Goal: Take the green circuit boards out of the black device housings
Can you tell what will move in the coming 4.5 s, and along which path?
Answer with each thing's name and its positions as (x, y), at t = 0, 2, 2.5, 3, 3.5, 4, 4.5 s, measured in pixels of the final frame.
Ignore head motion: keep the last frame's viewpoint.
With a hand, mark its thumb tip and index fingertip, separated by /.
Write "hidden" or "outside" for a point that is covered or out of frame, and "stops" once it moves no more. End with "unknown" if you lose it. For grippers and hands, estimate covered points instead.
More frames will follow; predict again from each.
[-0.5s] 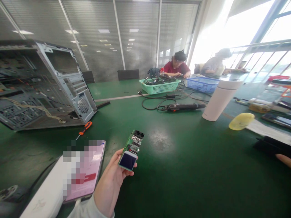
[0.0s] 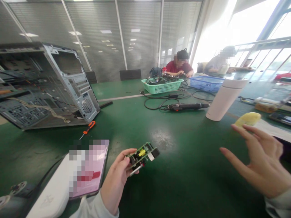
green circuit board with display: (143, 157) hidden hidden (253, 140) (150, 165) hidden hidden
black device housing: hidden (290, 153) (264, 148) (250, 145) (151, 167) (158, 170) (166, 153)
left hand: (131, 155)/(134, 153) (133, 163)/(137, 159) (133, 165)/(138, 159) (134, 165)/(139, 159) (137, 174)/(140, 156) (133, 164)/(139, 159) (132, 162)/(139, 158)

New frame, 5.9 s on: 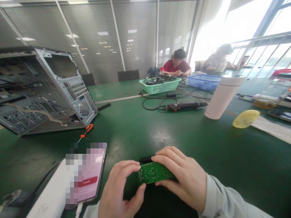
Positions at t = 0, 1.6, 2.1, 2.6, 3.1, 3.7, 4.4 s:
green circuit board with display: (155, 173) (134, 165) (136, 165) (141, 163) (144, 165) (145, 178) (162, 165)
black device housing: (154, 163) (167, 156) (199, 148) (276, 147) stops
left hand: (139, 180)/(139, 168) (131, 170)/(147, 169) (133, 171)/(147, 167) (134, 169)/(146, 167) (139, 174)/(140, 170) (146, 186)/(142, 174) (137, 176)/(138, 162)
right hand: (153, 181)/(150, 162) (166, 153)/(153, 161) (202, 156)/(196, 139) unknown

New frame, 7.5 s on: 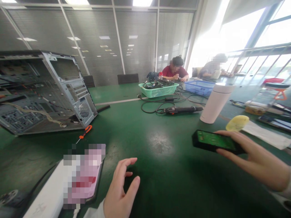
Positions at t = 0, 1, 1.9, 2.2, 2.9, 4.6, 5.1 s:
green circuit board with display: (216, 140) hidden (151, 171) (153, 172) (151, 178) (130, 162) (130, 159)
black device housing: (217, 144) hidden (152, 169) (154, 170) (155, 167) (203, 149) (271, 151)
left hand: (134, 175)/(135, 161) (130, 175)/(138, 163) (139, 180)/(140, 169) (138, 180)/(139, 174) (145, 185)/(143, 167) (125, 164)/(139, 163) (123, 163)/(137, 161)

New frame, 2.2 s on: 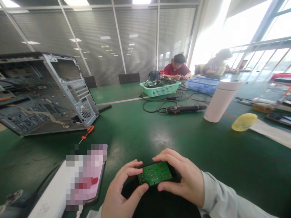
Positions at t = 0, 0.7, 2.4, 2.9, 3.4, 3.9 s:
green circuit board with display: (155, 173) (153, 180) (131, 163) (131, 160) (137, 160) (140, 179)
black device housing: (156, 173) (157, 171) (208, 150) (283, 150) (284, 151) (287, 153)
left hand: (140, 182)/(141, 175) (147, 186)/(145, 169) (126, 165)/(141, 164) (125, 164)/(138, 162) (129, 166)/(132, 160) (142, 183)/(142, 168)
right hand: (155, 190)/(153, 162) (154, 195)/(151, 165) (209, 153)/(202, 141) (278, 153)/(288, 145) unknown

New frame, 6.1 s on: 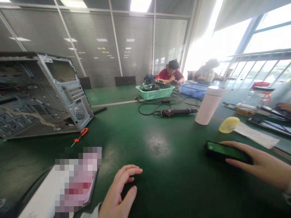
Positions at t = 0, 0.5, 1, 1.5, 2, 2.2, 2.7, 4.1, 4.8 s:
green circuit board with display: (226, 151) (140, 171) (142, 171) (143, 171) (145, 171) (146, 171) (147, 174) (126, 167) (125, 164)
black device housing: (227, 155) (138, 171) (146, 172) (152, 161) (146, 169) (148, 169) (159, 171) (158, 160) (182, 154)
left hand: (131, 184)/(141, 173) (134, 181)/(131, 160) (129, 177)/(129, 161) (125, 171)/(128, 156) (133, 179)/(133, 168) (133, 179)/(133, 171) (133, 185)/(132, 173) (122, 167)/(137, 168) (119, 166)/(133, 165)
right hand: (219, 158)/(212, 144) (151, 174)/(139, 158) (145, 169)/(150, 166) (151, 150)/(147, 168) (151, 179)/(144, 161) (151, 181)/(146, 159) (147, 185)/(146, 163) (154, 150)/(143, 165) (183, 159)/(180, 146)

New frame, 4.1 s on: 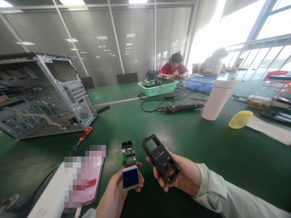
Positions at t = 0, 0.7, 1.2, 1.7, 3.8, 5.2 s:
green circuit board with display: (130, 165) (128, 162) (128, 160) (133, 162) (201, 145) (255, 143)
black device housing: (161, 159) (188, 152) (217, 153) (264, 153) stops
left hand: (125, 166)/(140, 166) (122, 165)/(136, 164) (121, 164)/(135, 161) (127, 165)/(134, 162) (131, 178)/(134, 159) unknown
right hand: (158, 147)/(147, 163) (189, 157)/(186, 143) unknown

